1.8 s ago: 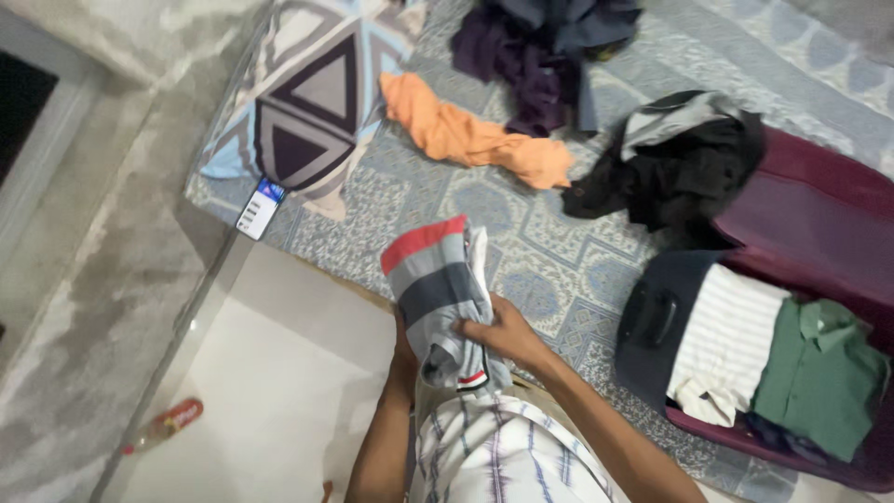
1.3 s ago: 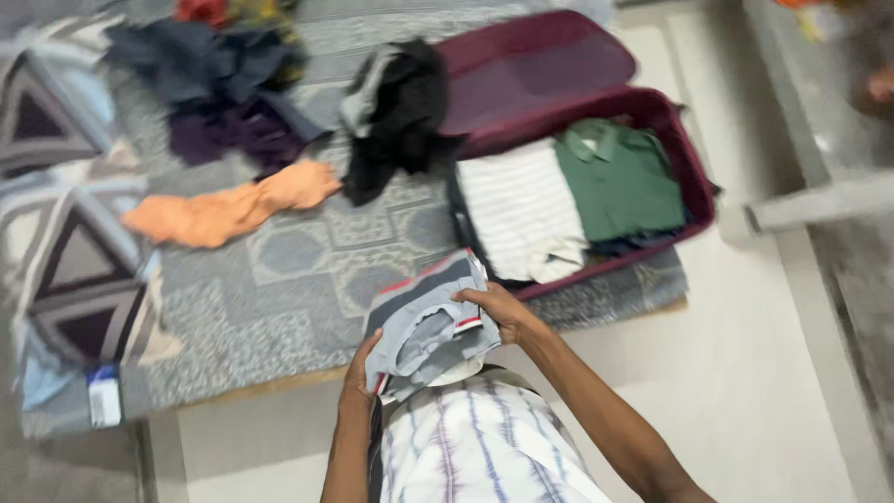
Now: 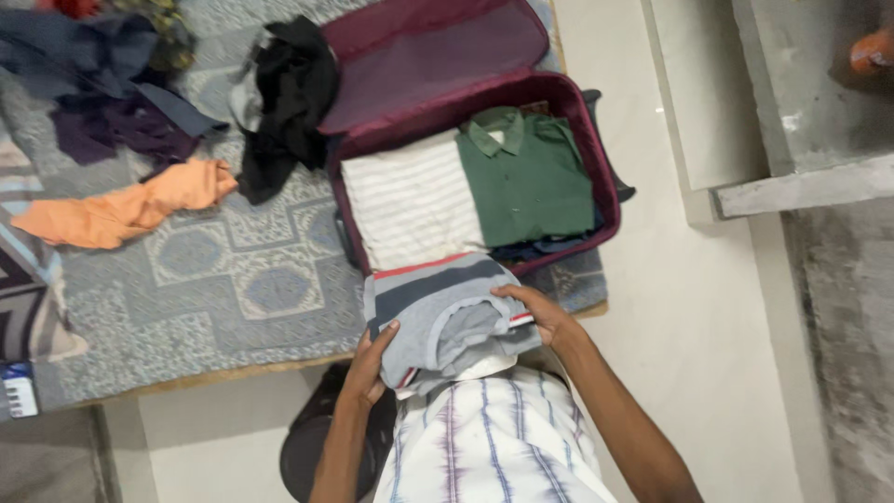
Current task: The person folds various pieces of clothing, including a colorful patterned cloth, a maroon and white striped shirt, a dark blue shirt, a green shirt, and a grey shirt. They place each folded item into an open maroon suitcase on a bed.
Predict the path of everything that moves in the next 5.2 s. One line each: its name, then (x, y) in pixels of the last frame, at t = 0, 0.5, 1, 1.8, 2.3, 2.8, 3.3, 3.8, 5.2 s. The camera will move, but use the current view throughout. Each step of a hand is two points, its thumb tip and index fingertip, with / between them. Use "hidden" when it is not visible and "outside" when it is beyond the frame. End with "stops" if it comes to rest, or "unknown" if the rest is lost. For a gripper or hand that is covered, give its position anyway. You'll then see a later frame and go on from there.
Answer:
folded grey T-shirt with red and navy stripes: (447, 317) (531, 274) (551, 156) (532, 209) (537, 201) (533, 204) (555, 175) stops
left hand: (395, 324)/(397, 313) (483, 267)/(481, 266) (520, 159)/(512, 157) (506, 245)/(485, 235) (510, 237)/(490, 226) (529, 250)/(531, 244) (537, 250)/(537, 234) (457, 278)/(456, 254) (170, 345)/(152, 321)
right hand: (498, 293)/(488, 293) (587, 232)/(574, 237) (623, 132)/(609, 137) (577, 223)/(588, 212) (582, 218)/(591, 198) (554, 229)/(557, 229) (552, 228)/(551, 226) (461, 261)/(461, 249) (175, 334)/(174, 313)

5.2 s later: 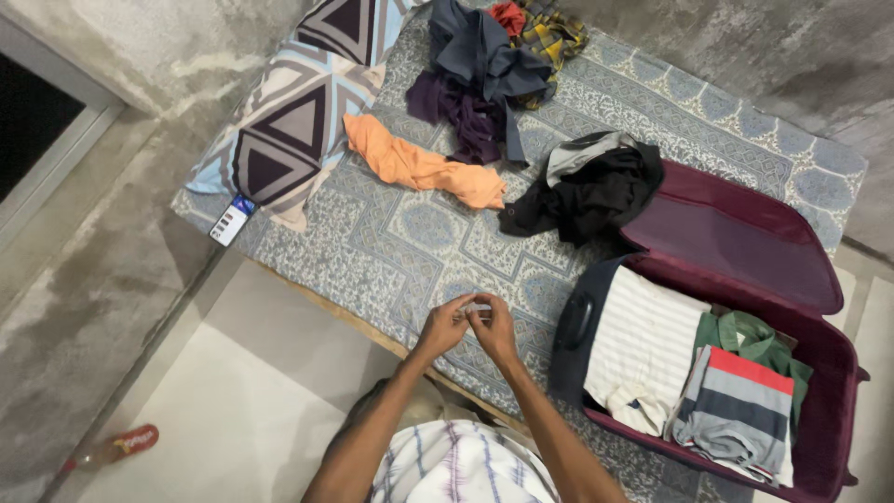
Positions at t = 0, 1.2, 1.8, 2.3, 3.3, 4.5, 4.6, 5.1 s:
dark blue button-up shirt with badge: (482, 59) (475, 115) (452, 138) (453, 227) (438, 241) (465, 233) stops
left hand: (468, 317)/(473, 292) (479, 80)/(473, 67) (451, 152)/(457, 151) (457, 317)/(467, 313) (413, 296)/(400, 283) (406, 309)/(402, 304) (408, 308)/(405, 305) (417, 320)/(420, 319)
right hand: (470, 310)/(478, 296) (451, 244)/(459, 241) (472, 190)/(462, 196) (507, 240)/(501, 239) (463, 292)/(482, 272) (429, 328)/(434, 328) (421, 334)/(424, 331) (412, 343)/(411, 331)

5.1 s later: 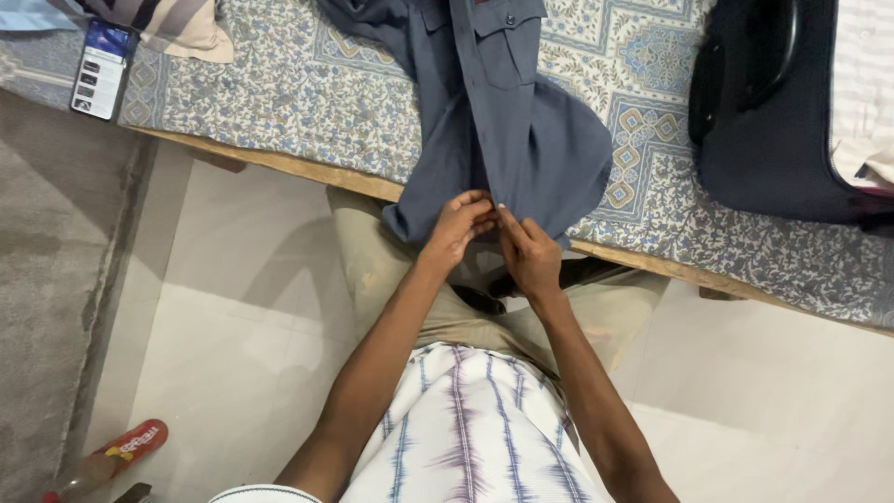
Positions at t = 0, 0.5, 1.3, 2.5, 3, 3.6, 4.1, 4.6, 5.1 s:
dark blue button-up shirt with badge: (489, 98) (489, 94) (483, 101) (488, 110) (486, 108) (484, 103) (482, 67) (495, 96) (488, 95)
left hand: (488, 200)/(492, 198) (493, 204)/(494, 204) (495, 203)/(495, 203) (496, 223)/(491, 223) (499, 234)/(494, 232) stops
right hand: (505, 227)/(501, 206) (503, 228)/(507, 213) (515, 205)/(513, 200) (511, 232)/(520, 215) (508, 239)/(518, 225) (510, 235)/(518, 222) (514, 232)/(522, 228) (512, 237)/(515, 228) (513, 237)/(511, 229)

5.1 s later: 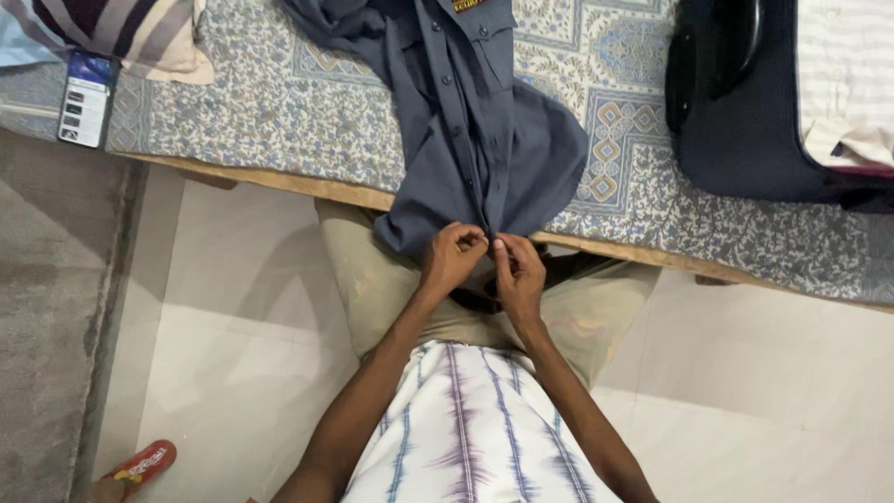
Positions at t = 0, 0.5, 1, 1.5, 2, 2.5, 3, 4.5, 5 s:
dark blue button-up shirt with badge: (467, 109) (458, 94) (454, 101) (454, 101) (455, 103) (453, 110) (451, 99) stops
left hand: (485, 241)/(480, 236) (476, 242)/(475, 234) (481, 237)/(477, 236) (472, 244)/(471, 246) (474, 254)/(470, 251) (479, 254)/(468, 254) (452, 162)/(446, 154) (477, 163)/(475, 165) (471, 166)/(473, 168)
right hand: (499, 245)/(497, 238) (482, 248)/(489, 244) (486, 248)/(491, 242) (488, 249)/(486, 246) (490, 254)/(484, 255) (480, 201)/(494, 197) (478, 163)/(485, 157) (488, 170)/(489, 158) (482, 174)/(479, 165)

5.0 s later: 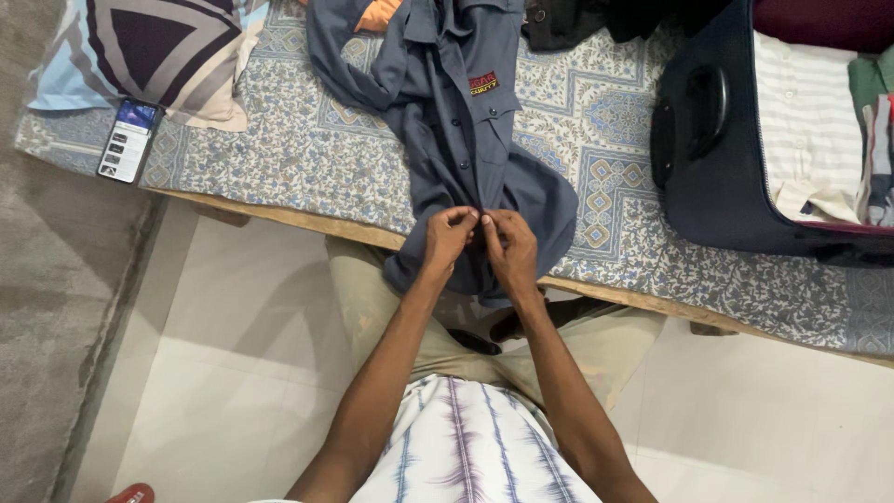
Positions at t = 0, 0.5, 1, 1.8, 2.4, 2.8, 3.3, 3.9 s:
left hand: (476, 212)/(479, 214) (478, 211)/(479, 214) (477, 209)/(477, 210) (487, 220)/(481, 218) (476, 170)/(475, 171) (474, 164)/(470, 167) (480, 168)/(480, 172) (477, 176)/(480, 186)
right hand: (488, 217)/(485, 210) (488, 214)/(492, 214) (482, 217)/(489, 217) (475, 183)/(489, 172) (480, 179)/(486, 169) (496, 168)/(495, 164) (486, 177)/(487, 166) (483, 185)/(485, 179)

